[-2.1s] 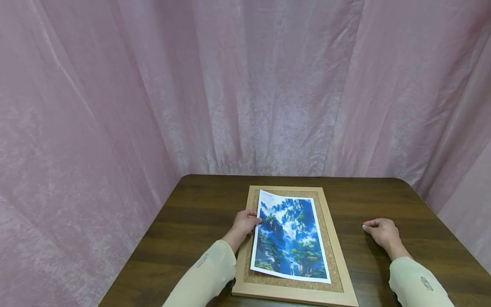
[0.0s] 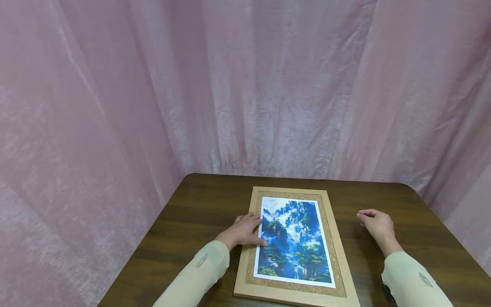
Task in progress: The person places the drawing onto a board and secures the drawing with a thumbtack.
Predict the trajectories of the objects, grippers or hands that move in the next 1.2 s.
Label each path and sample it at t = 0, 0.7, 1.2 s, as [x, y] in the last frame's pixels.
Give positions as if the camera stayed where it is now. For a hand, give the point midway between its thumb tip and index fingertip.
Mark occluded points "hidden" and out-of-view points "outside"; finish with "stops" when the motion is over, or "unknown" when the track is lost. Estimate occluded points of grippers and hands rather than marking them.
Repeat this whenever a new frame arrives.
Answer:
small light-green thumbtack: [358, 215] [329, 201] [308, 199]
right hand: [355, 214] [325, 200] [305, 198]

